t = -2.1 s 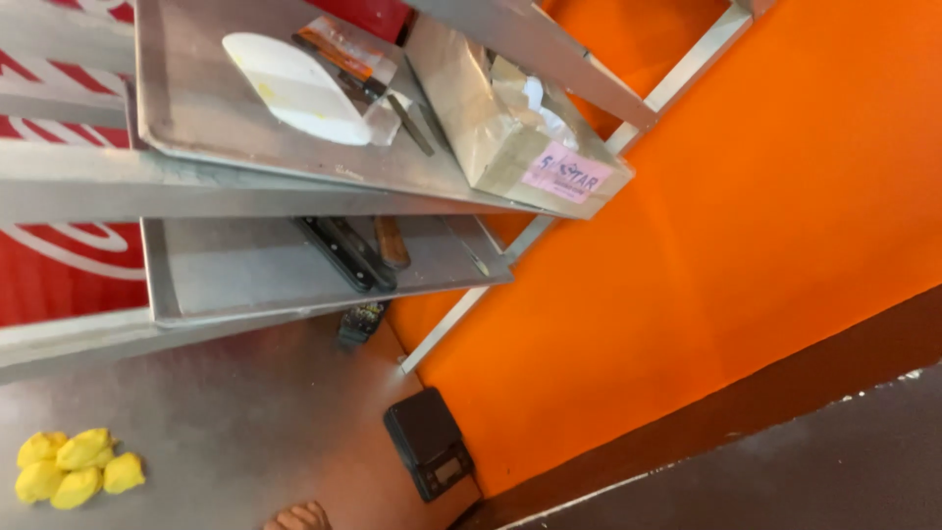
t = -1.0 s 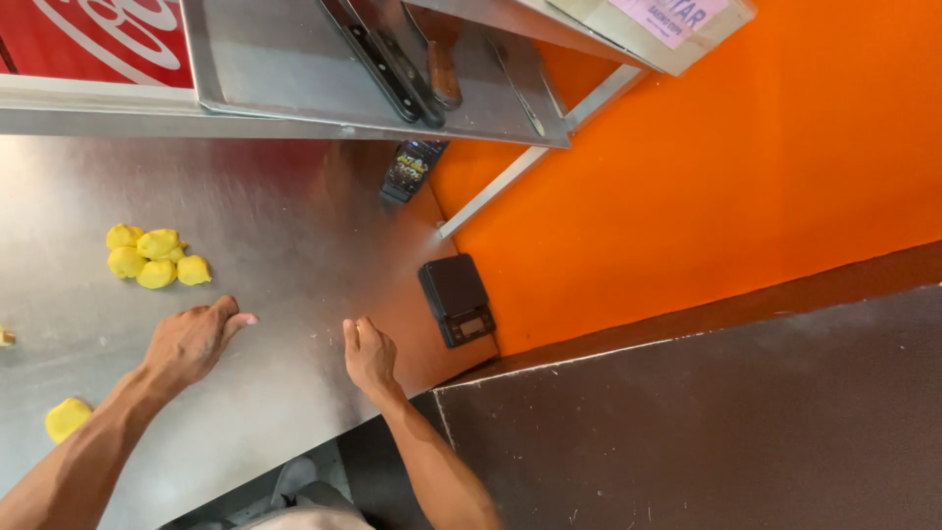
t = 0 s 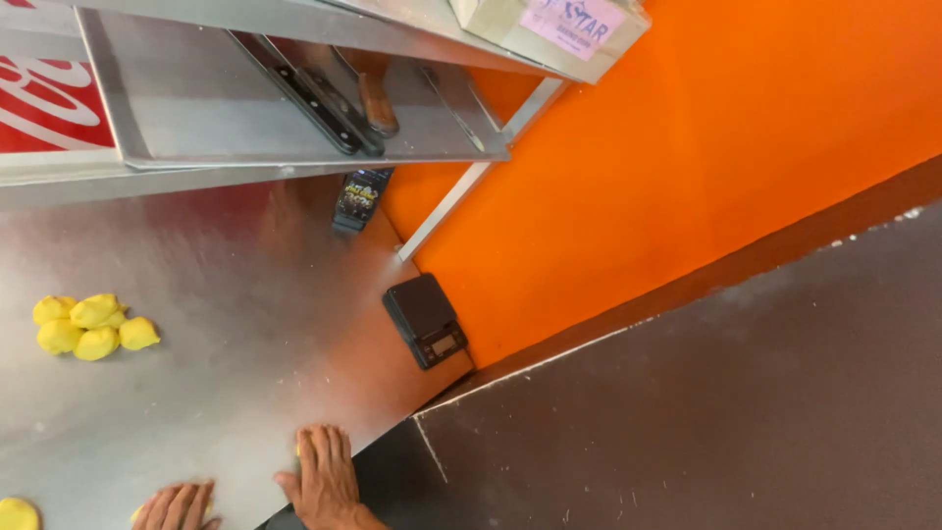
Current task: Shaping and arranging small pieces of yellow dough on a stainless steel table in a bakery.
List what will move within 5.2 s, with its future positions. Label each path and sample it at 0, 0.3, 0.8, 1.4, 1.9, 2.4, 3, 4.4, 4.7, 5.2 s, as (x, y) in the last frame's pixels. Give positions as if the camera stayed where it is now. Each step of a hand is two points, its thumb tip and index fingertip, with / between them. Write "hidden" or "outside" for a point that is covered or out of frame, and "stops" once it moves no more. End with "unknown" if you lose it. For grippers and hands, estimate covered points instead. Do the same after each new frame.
yellow dough piece: (141, 514) (164, 481) (198, 430) (244, 418) (239, 435) (229, 430) (209, 413) outside outside outside
yellow dough piece: (297, 449) (284, 429) (286, 418) (288, 406) (293, 429) (291, 404) (315, 375) (35, 383) (22, 381) outside
yellow dough piece: (94, 311) (94, 311) (94, 311) (94, 311) (94, 311) (94, 311) (94, 311) outside (22, 311) (62, 313)
left hand: (222, 505)/(207, 470) (236, 461)/(225, 413) (238, 414)/(205, 377) (255, 392)/(245, 348) (236, 440)/(250, 398) (220, 418)/(225, 384) (186, 374)/(191, 350) outside outside (19, 368)/(6, 366)
right hand: (278, 469)/(300, 427) (262, 415)/(285, 374) (273, 362)/(294, 336) (269, 354)/(278, 322) (284, 410)/(282, 374) (296, 382)/(298, 353) (311, 342)/(318, 317) (18, 322)/(45, 314) outside (76, 306)/(60, 269)

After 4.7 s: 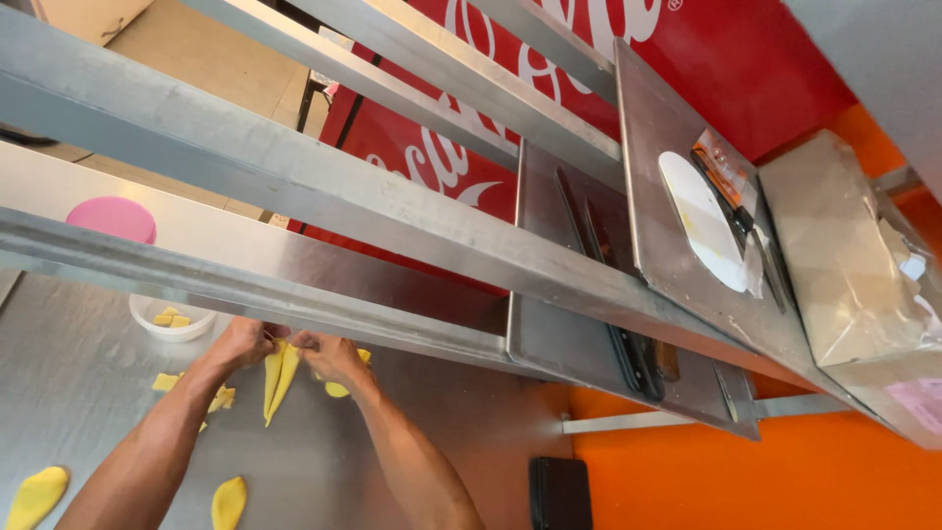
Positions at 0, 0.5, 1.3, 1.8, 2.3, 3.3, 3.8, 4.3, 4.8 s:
yellow dough piece: (337, 354) (337, 354) (338, 503) hidden hidden outside (386, 507) (392, 494) (383, 484)
yellow dough piece: (340, 352) (351, 360) outside hidden hidden outside (468, 523) (473, 513) (489, 497)
left hand: (276, 349)/(281, 340) (285, 360)/(278, 353) (328, 511)/(345, 502) (403, 491)/(382, 491) (380, 517)/(375, 486) outside/(386, 499) (383, 504)/(395, 456) (393, 462)/(404, 430) (390, 433)/(402, 415)
right hand: (298, 353)/(294, 344) (345, 343)/(353, 315) (446, 529)/(452, 521) (440, 484)/(453, 506) (442, 513)/(461, 493) outside/(447, 508) (459, 524)/(468, 489) (476, 499)/(487, 468) (503, 464)/(502, 442)

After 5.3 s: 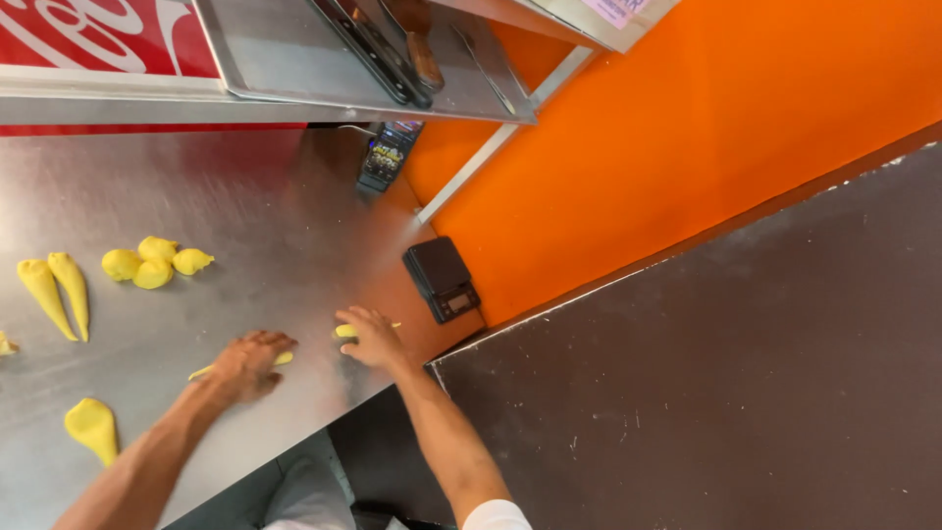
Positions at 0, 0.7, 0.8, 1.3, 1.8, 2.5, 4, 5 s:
yellow dough piece: (243, 365) (240, 362) (240, 362) (252, 388) (213, 388) (101, 284) (163, 280) (163, 280)
yellow dough piece: (355, 330) (272, 357) (258, 362) (275, 385) (250, 394) (159, 297) (149, 270) (149, 270)
yellow dough piece: (121, 264) (181, 263) (188, 262) (244, 277) (244, 277) hidden (225, 353) hidden
yellow dough piece: (190, 261) (214, 260) (218, 260) (292, 280) (292, 280) (292, 280) (372, 320) hidden
yellow dough piece: (152, 274) (173, 269) (203, 272) (271, 284) stops
yellow dough piece: (156, 249) (193, 253) (198, 254) (270, 265) stops
left hand: (281, 380)/(293, 347) (165, 288)/(156, 252) (201, 291)/(192, 249) (253, 359)/(254, 344) (203, 371)/(206, 362) (114, 284)/(108, 273) (229, 354)/(235, 321) (259, 345)/(238, 343)
right hand: (341, 350)/(334, 312) (184, 277)/(161, 241) (213, 272)/(203, 244) (261, 374)/(254, 342) (256, 359)/(246, 342) (159, 281)/(144, 270) (370, 318)/(369, 315) (347, 312)/(361, 311)

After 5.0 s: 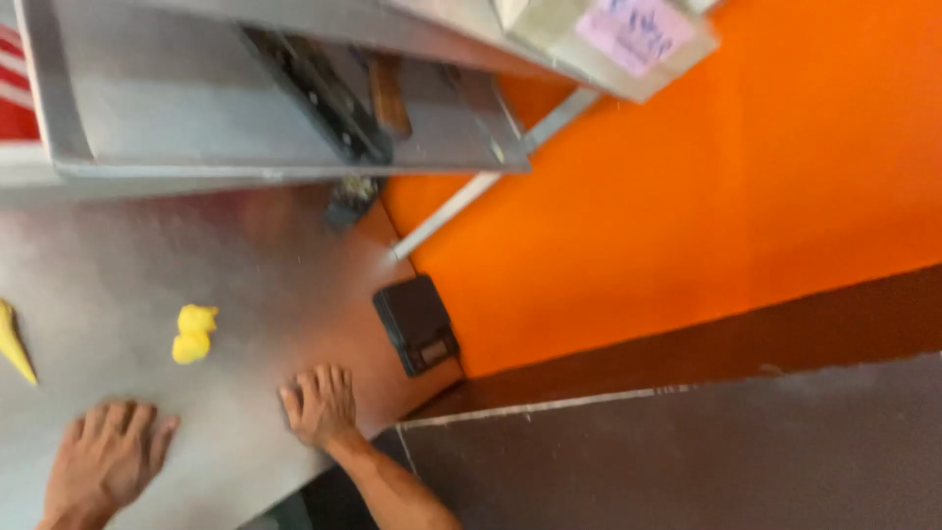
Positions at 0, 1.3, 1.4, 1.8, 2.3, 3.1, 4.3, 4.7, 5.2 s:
yellow dough piece: hidden (191, 473) (186, 454) (184, 503) (194, 498) (132, 507) (1, 344) outside (38, 335)
yellow dough piece: hidden (317, 418) (324, 402) (304, 438) (320, 418) (318, 420) (85, 334) (49, 329) (54, 322)
left hand: (172, 427)/(147, 423) (198, 422)/(163, 366) (187, 388)/(145, 343) (178, 514)/(177, 455) (180, 513)/(164, 457) (145, 489)/(103, 441) outside/(9, 292) outside (198, 362)/(167, 322)
right hand: (284, 391)/(303, 386) (309, 373)/(330, 337) (323, 349)/(342, 319) (299, 444)/(301, 400) (320, 425)/(324, 387) (318, 401)/(328, 372) (68, 312)/(82, 304) (21, 291)/(36, 285) (170, 340)/(173, 316)

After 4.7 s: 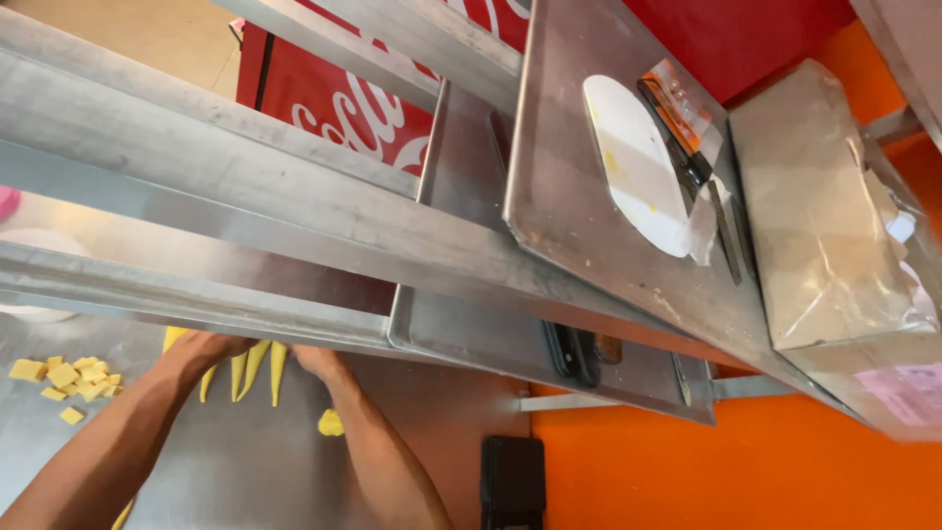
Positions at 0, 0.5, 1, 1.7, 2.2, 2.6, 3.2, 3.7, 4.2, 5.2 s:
yellow dough piece: (277, 368) (283, 366) (283, 366) (283, 366) (283, 366) (283, 366) (283, 366) (283, 366) (283, 366) (291, 351)
yellow dough piece: (331, 423) (338, 425) (269, 496) outside outside (312, 511) (305, 518) outside (301, 497) outside
yellow dough piece: (354, 409) (347, 402) outside outside outside (399, 529) outside outside (422, 517) outside
left hand: (262, 324)/(268, 311) (340, 437)/(340, 393) (256, 489)/(282, 490) (326, 493)/(297, 489) outside/(281, 525) (361, 469)/(364, 412) (342, 470)/(361, 426) outside/(310, 514) (308, 476)/(322, 436) (287, 397)/(304, 393)
right hand: (277, 331)/(284, 327) (332, 407)/(342, 386) outside/(406, 529) (380, 500)/(392, 525) outside (410, 476)/(430, 446) (398, 513)/(417, 471) outside/(403, 526) (442, 483)/(451, 451) outside

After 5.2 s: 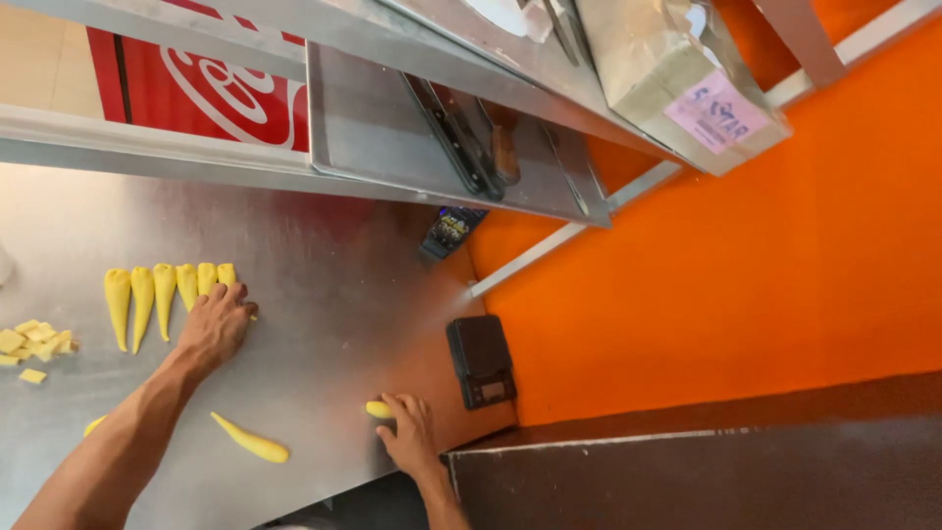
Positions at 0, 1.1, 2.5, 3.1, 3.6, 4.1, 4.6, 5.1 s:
yellow dough piece: (227, 277) (220, 298) stops
yellow dough piece: (253, 442) (261, 410) (231, 303) (220, 295) stops
yellow dough piece: (381, 409) (339, 389) (255, 304) (238, 292) stops
flattened teardrop of yellow dough: (94, 425) (94, 425) (94, 425) (94, 425) (88, 461) (105, 453) (46, 478) (56, 483)
left hand: (237, 318)/(253, 313) (284, 397)/(273, 369) (233, 280)/(231, 275) outside outside outside outside outside
right hand: (380, 429)/(384, 395) (327, 385)/(335, 359) (253, 278)/(259, 285) (258, 335)/(254, 328) (96, 436)/(99, 417) (117, 422)/(94, 424) outside/(19, 400) outside/(2, 375)

